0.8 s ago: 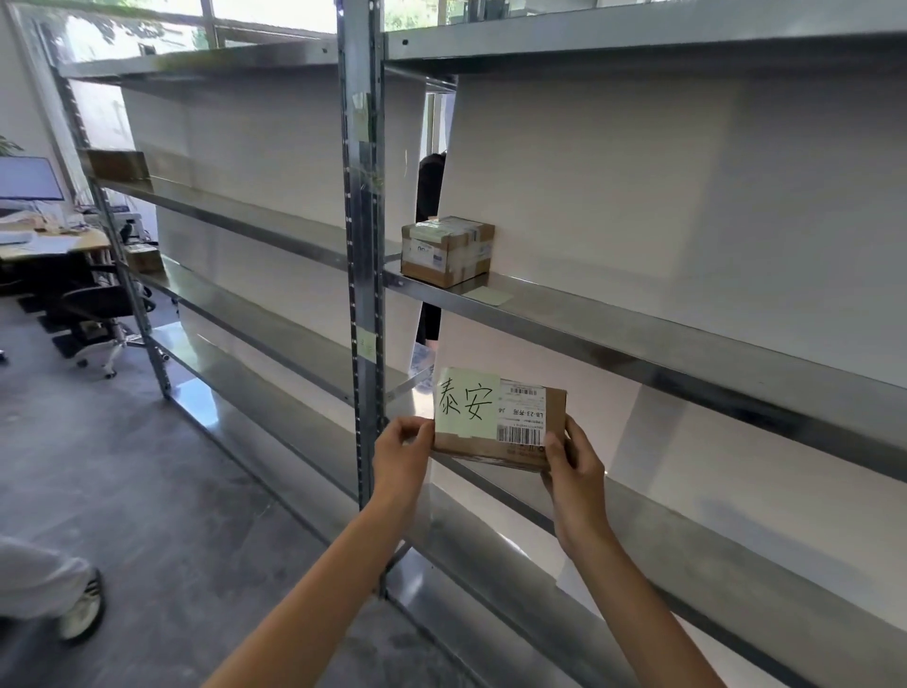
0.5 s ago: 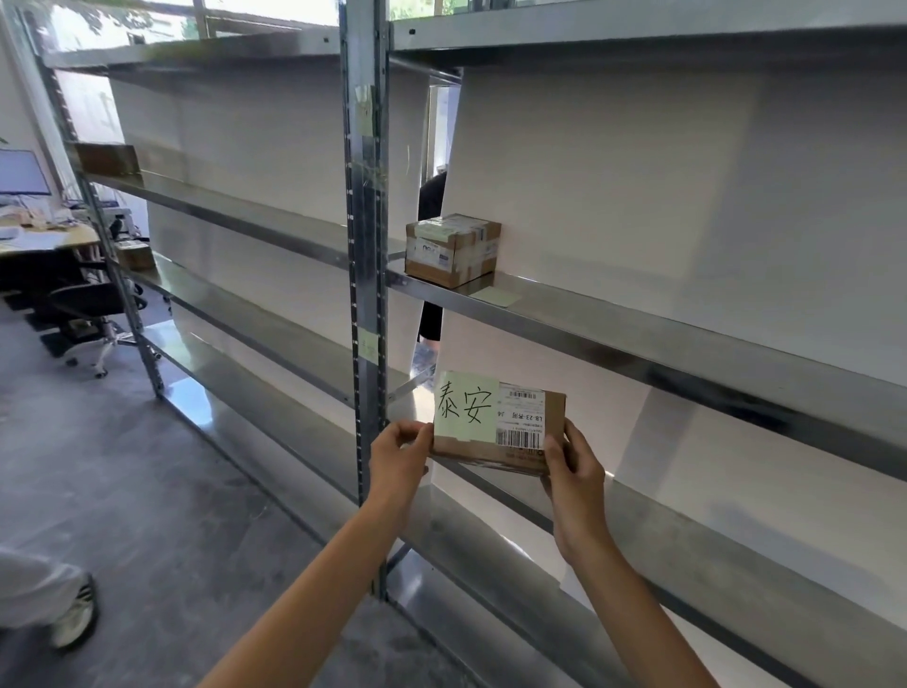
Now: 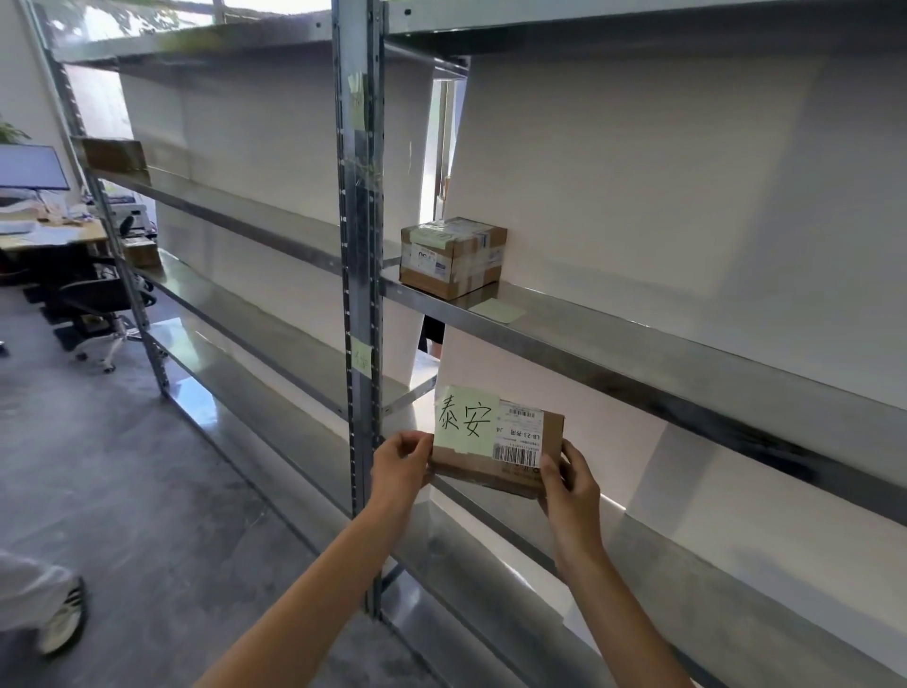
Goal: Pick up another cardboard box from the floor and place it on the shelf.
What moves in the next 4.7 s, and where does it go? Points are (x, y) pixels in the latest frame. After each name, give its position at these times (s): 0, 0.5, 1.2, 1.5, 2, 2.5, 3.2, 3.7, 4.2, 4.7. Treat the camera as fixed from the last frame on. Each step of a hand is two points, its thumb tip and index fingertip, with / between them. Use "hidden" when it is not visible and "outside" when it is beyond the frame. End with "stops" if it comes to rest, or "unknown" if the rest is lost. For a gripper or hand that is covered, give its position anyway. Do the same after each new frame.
small cardboard box with green 泰安 note: (496, 441) (487, 422) (422, 391) (398, 392) (401, 405) (404, 410) (436, 392) (445, 399) (444, 407) (442, 410)
left hand: (428, 439)/(433, 442) (426, 415)/(432, 417) (379, 378)/(386, 380) (351, 375)/(366, 382) (358, 373)/(369, 389) (360, 377)/(373, 392) (401, 371)/(407, 379) (411, 369)/(417, 376) (414, 385)/(420, 398) (416, 390)/(421, 396)
right hand: (539, 454)/(549, 435) (522, 435)/(536, 419) (443, 402)/(464, 395) (415, 407)/(435, 400) (422, 428)/(440, 417) (428, 425)/(442, 422) (460, 407)/(470, 402) (470, 410)/(480, 410) (467, 420)/(476, 418) (467, 415)/(476, 417)

